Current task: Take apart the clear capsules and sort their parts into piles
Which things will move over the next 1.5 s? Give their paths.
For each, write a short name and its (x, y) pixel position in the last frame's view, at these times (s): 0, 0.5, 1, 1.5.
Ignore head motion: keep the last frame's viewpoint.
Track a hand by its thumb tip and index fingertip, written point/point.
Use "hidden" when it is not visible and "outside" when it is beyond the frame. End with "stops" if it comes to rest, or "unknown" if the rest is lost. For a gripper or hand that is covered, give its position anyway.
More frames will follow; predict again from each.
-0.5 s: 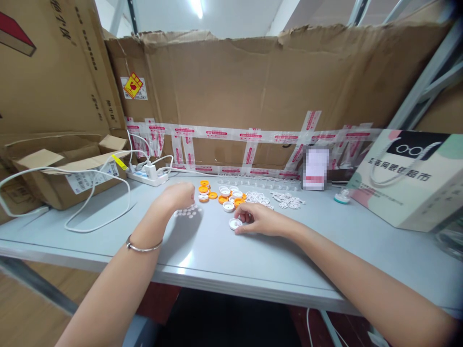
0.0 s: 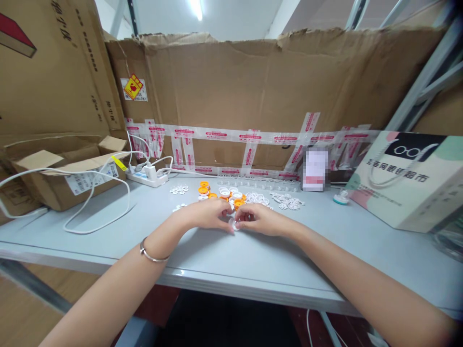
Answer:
left hand: (236, 233)/(233, 220) (240, 231)/(234, 220) (238, 206)/(236, 209) (190, 204)/(190, 207)
right hand: (237, 227)/(237, 225) (238, 219)/(240, 218) (238, 204)/(238, 204) (235, 224)/(235, 216)

